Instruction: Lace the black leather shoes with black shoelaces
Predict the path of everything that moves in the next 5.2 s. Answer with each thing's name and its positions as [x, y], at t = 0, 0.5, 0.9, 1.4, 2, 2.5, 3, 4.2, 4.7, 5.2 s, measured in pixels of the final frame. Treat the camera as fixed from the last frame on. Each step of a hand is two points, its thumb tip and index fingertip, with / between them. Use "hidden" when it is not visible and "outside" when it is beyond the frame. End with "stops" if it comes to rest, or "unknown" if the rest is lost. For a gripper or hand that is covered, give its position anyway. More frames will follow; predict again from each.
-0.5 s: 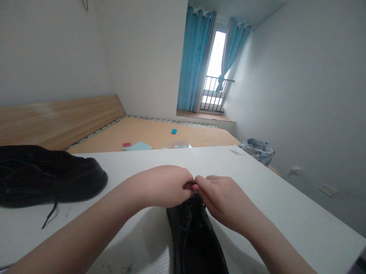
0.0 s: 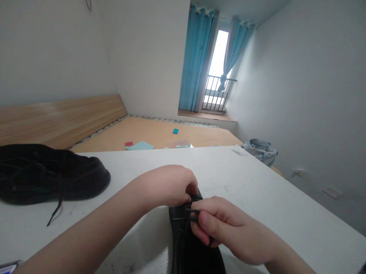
black leather shoe: [193, 245] [194, 241] [195, 238] [196, 239] [195, 237] [195, 237] [195, 237] [195, 237] [195, 237] [199, 235]
black shoelace: [190, 215] [207, 188] [220, 192] [219, 167] [209, 193] [201, 190] [195, 189] [196, 208] [198, 205] [201, 211]
right hand: [196, 210]/[208, 243] [204, 167]/[204, 177] [219, 155]/[219, 167] [238, 148]/[231, 141] [202, 180]/[208, 188] [195, 201]/[201, 202] [198, 193]/[198, 196] [213, 213]/[223, 221] [200, 209]/[214, 219] [208, 218]/[218, 239]

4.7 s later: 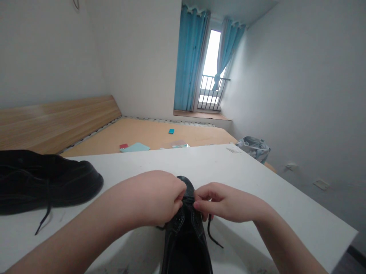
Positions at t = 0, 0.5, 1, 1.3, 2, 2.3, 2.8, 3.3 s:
black leather shoe: [186, 234] [189, 233] [214, 233] [218, 240] stops
black shoelace: [189, 204] [193, 210] [212, 207] [214, 207] [210, 202] [214, 202] [226, 208] [222, 210]
left hand: [178, 204]/[174, 213] [176, 215]/[170, 224] [202, 209]/[195, 215] [201, 206]/[194, 212] [185, 198]/[181, 204] [219, 206]/[210, 218] [218, 217]/[215, 218] [219, 220]/[215, 215]
right hand: [192, 208]/[206, 217] [199, 216]/[210, 236] [228, 211]/[232, 233] [230, 211]/[235, 232] [238, 199]/[230, 178] [228, 190]/[216, 212] [217, 212]/[220, 228] [214, 213]/[220, 221]

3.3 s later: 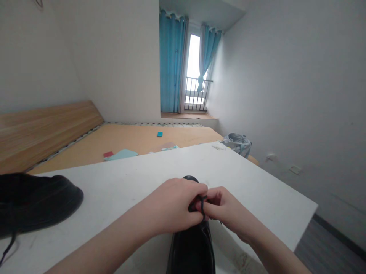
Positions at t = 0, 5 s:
black leather shoe: [33, 203] [139, 264]
black shoelace: [201, 205] [260, 161]
left hand: [199, 214]/[195, 210] [160, 228]/[159, 227]
right hand: [194, 208]/[200, 215] [180, 216]/[177, 214]

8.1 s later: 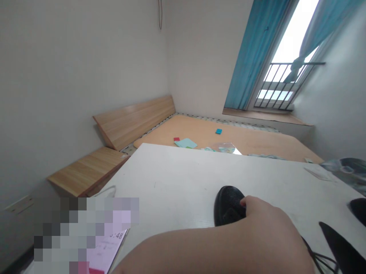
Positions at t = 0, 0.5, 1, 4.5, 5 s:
black leather shoe: [234, 212] [262, 260] [251, 258] [261, 260] outside
left hand: [299, 264]/[277, 252] [275, 224]/[265, 219] [254, 217]/[248, 216] [260, 225]/[256, 223] [284, 267]/[272, 256]

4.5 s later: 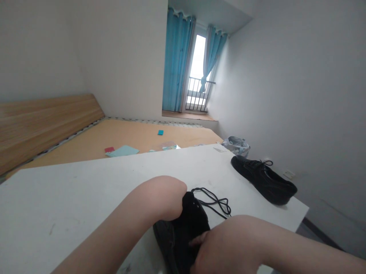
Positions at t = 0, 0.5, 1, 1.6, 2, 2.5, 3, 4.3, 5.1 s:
black leather shoe: [181, 234] [199, 241] [184, 223] [184, 223] [184, 223] [184, 223] [186, 228] stops
black shoelace: [214, 202] [214, 202] [214, 200] [176, 141] [163, 125] [192, 170] [194, 177] stops
left hand: [178, 204]/[179, 204] [190, 229]/[187, 225] [196, 200]/[195, 211] [177, 137]/[179, 146] [138, 122]/[140, 111] [187, 194]/[186, 199] [185, 207]/[190, 203] [187, 201]/[188, 203] [188, 194]/[186, 197]
right hand: outside [215, 192]/[211, 198] [212, 197]/[213, 200] [210, 148]/[211, 154] [229, 156]/[228, 149] [207, 154]/[206, 163] [201, 188]/[203, 201] [195, 197]/[204, 203] [194, 193]/[196, 200]

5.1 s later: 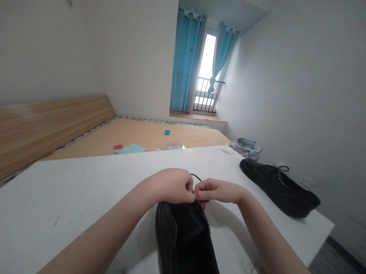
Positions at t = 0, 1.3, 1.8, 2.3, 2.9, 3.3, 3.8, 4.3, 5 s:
black leather shoe: [185, 236] [177, 228] [177, 228] [177, 228] [177, 230] [178, 233] [177, 234] [179, 229] [179, 229]
black shoelace: [197, 177] [146, 145] [159, 174] [148, 188] [131, 207] [139, 218] [142, 220] [192, 188] [183, 188]
left hand: [189, 198]/[187, 201] [146, 99]/[155, 97] [146, 146]/[133, 160] [163, 174]/[160, 182] [147, 200]/[140, 211] [148, 215]/[145, 220] [156, 214]/[149, 218] [169, 182]/[167, 189] [189, 161]/[191, 164]
right hand: [197, 196]/[199, 204] [140, 212]/[135, 214] [170, 181]/[175, 188] [167, 176]/[165, 177] [165, 212]/[174, 212] [172, 216]/[178, 215] [170, 214]/[170, 213] [174, 177]/[175, 177] unknown

